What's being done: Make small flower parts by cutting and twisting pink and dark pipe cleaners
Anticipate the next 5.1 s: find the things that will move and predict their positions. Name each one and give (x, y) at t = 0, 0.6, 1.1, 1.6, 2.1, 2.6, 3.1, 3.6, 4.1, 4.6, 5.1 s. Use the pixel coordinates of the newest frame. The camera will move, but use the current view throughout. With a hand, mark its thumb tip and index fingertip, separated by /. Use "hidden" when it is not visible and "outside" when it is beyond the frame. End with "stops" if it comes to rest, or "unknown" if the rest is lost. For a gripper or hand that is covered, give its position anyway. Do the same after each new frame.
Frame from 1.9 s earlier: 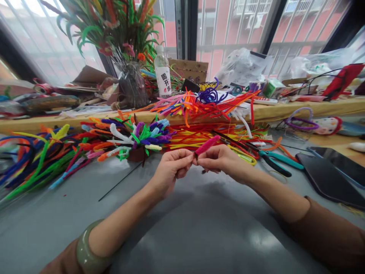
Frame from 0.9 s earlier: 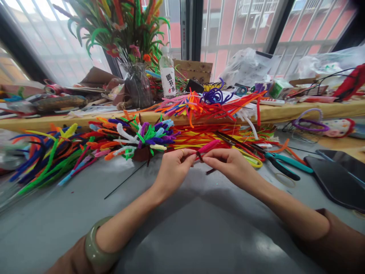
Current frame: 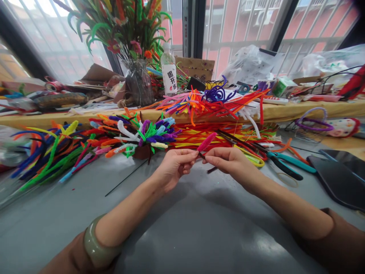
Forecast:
pink pipe cleaner bud on wire stem: (206, 143) (208, 145) (228, 171) (212, 151) (226, 162) (216, 175) (213, 147) (224, 170) (217, 145) (213, 149) (222, 155)
left hand: (201, 154)/(198, 158) (198, 154)/(201, 156) (210, 172)/(212, 179) (199, 162)/(198, 170) (211, 168)/(214, 177) (209, 177)/(211, 184) (200, 155)/(200, 163) (207, 173)/(211, 177) (203, 156)/(205, 164) (200, 163)/(202, 170) (210, 166)/(209, 176)
right hand: (205, 157)/(204, 165) (203, 160)/(202, 167) (211, 169)/(208, 175) (206, 166)/(205, 169) (212, 166)/(212, 171) (212, 168)/(214, 173) (204, 163)/(203, 171) (212, 161)/(212, 164) (208, 161)/(206, 168) (208, 161)/(207, 166) (211, 166)/(208, 172)

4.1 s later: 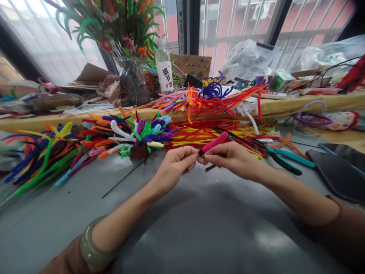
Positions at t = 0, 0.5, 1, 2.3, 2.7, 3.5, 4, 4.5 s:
pink pipe cleaner bud on wire stem: (214, 142) (210, 147) (220, 153) (209, 140) (201, 138) (208, 141) (209, 143) (197, 134)
short dark pipe cleaner piece: (210, 167) (210, 167) (210, 167) (210, 167) (211, 163) (199, 145) (196, 146) (185, 137)
left hand: (200, 154)/(202, 163) (198, 161)/(200, 168) (207, 164)/(207, 175) (200, 150)/(201, 160) (196, 150)/(195, 156) (202, 154)/(201, 158) (203, 158)/(204, 165) (195, 149)/(199, 154)
right hand: (205, 159)/(203, 166) (205, 159)/(205, 164) (208, 164)/(206, 170) (209, 151)/(208, 158) (216, 161)/(216, 163) (207, 153)/(203, 153) (205, 153)/(202, 154) (216, 141)/(212, 137)

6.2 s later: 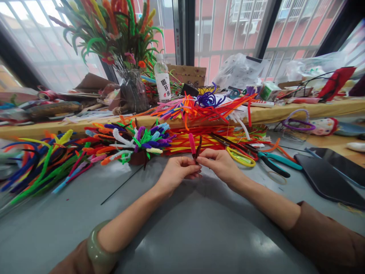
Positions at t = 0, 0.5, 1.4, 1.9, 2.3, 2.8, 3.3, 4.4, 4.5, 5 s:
pink pipe cleaner bud on wire stem: (192, 145) (200, 154) (195, 162) (195, 165) (201, 174) (192, 158) (195, 171) (199, 180) (201, 181) (194, 162)
short dark pipe cleaner piece: (199, 146) (202, 153) (194, 155) (193, 156) (204, 169) (196, 157) hidden hidden hidden hidden
left hand: (203, 166)/(198, 168) (196, 163)/(202, 153) (196, 165)/(197, 161) (196, 168)/(194, 164) (201, 177)/(203, 177) (197, 160)/(194, 160) (196, 173)/(198, 179) (198, 183)/(203, 184) (201, 184)/(205, 184) (193, 165)/(196, 163)
right hand: (197, 159)/(199, 164) (203, 160)/(204, 166) (201, 162)/(195, 162) (202, 161)/(198, 159) (212, 168)/(198, 167) (201, 161)/(200, 165) (204, 167)/(203, 169) (204, 172)/(204, 175) (205, 175)/(206, 180) (201, 166)/(202, 171)

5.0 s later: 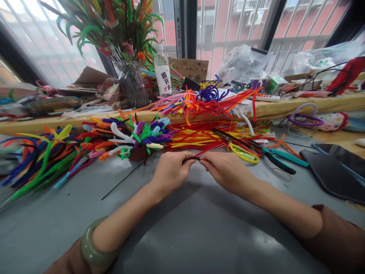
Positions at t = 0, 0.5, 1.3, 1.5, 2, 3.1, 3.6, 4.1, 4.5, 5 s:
pink pipe cleaner bud on wire stem: (195, 158) (201, 170) (187, 138) (187, 139) (199, 140) (200, 136) (202, 141) (185, 139) (182, 143) (182, 146)
short dark pipe cleaner piece: hidden hidden (184, 144) (185, 143) (195, 144) (195, 141) (197, 146) (183, 144) (185, 149) (183, 150)
short dark pipe cleaner piece: hidden hidden hidden hidden (238, 167) (208, 148) (206, 156) (192, 140) (205, 142) (200, 142)
left hand: (194, 161)/(198, 159) (199, 169)/(208, 169) (196, 151)/(195, 155) (198, 152)/(197, 155) (199, 158)/(197, 158) (202, 156)/(200, 152) (207, 164)/(208, 159) (199, 156)/(199, 155) (200, 156)/(201, 155) (202, 157)/(205, 151)
right hand: (203, 162)/(204, 167) (204, 168)/(208, 177) (204, 155)/(202, 163) (217, 137)/(213, 148) (238, 137)/(242, 143) (211, 144)/(212, 145) (207, 146)/(208, 146) (198, 156)/(196, 163) (202, 156)/(206, 168) (204, 160)/(203, 169)

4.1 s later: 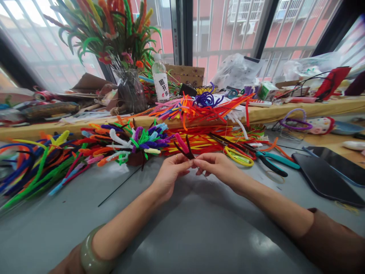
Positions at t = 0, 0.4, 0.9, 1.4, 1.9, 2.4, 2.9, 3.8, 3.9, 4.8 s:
pink pipe cleaner bud on wire stem: (182, 144) (179, 148) (179, 151) (178, 151) (176, 158) (198, 166) (195, 164) (200, 182) (200, 174) (174, 181)
short dark pipe cleaner piece: (180, 149) (182, 154) (180, 154) (178, 155) hidden hidden hidden hidden hidden (178, 180)
short dark pipe cleaner piece: (188, 145) (200, 147) (196, 148) (186, 152) (192, 163) (195, 163) (198, 163) (203, 182) (201, 182) (184, 176)
left hand: (195, 160)/(195, 160) (197, 160)/(198, 159) (198, 161)/(201, 155) (196, 159)/(196, 159) (189, 154)/(190, 157) (202, 171)/(207, 160) (195, 167)/(198, 165) (200, 183)/(204, 184) (202, 178)/(206, 176) (196, 167)/(197, 177)
right hand: (195, 160)/(193, 167) (198, 160)/(202, 172) (200, 164)/(199, 173) (196, 165)/(199, 177) (197, 168)/(196, 175) (203, 168)/(206, 178) (221, 143)/(217, 140) (203, 177)/(205, 181) (204, 171)/(206, 175) (203, 170)/(196, 167)

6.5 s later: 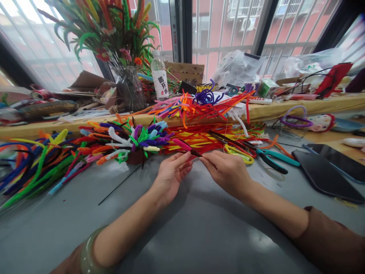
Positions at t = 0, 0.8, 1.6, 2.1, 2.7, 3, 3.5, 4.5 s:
pink pipe cleaner bud on wire stem: (182, 145) (185, 146) (184, 142) (193, 146) (188, 142) (196, 144) (195, 144) (202, 145)
short dark pipe cleaner piece: hidden (180, 153) (181, 150) (186, 148) (182, 148) (190, 148) (188, 148) (196, 148)
short dark pipe cleaner piece: (194, 152) (191, 147) (189, 143) (197, 148) (192, 145) (201, 146) (198, 147) (206, 148)
left hand: (191, 153)/(191, 154) (193, 154)/(192, 158) (195, 153)/(205, 155) (192, 157)/(198, 152) (192, 171)/(196, 146) (197, 172)/(202, 147) (200, 163)/(201, 158) (201, 166)/(200, 158)
right hand: (202, 160)/(203, 162) (196, 165)/(195, 174) (195, 163)/(194, 173) (217, 138)/(207, 144) (197, 156)/(195, 158) (192, 160)/(197, 163) (212, 142)/(211, 151) (200, 161)/(203, 170)

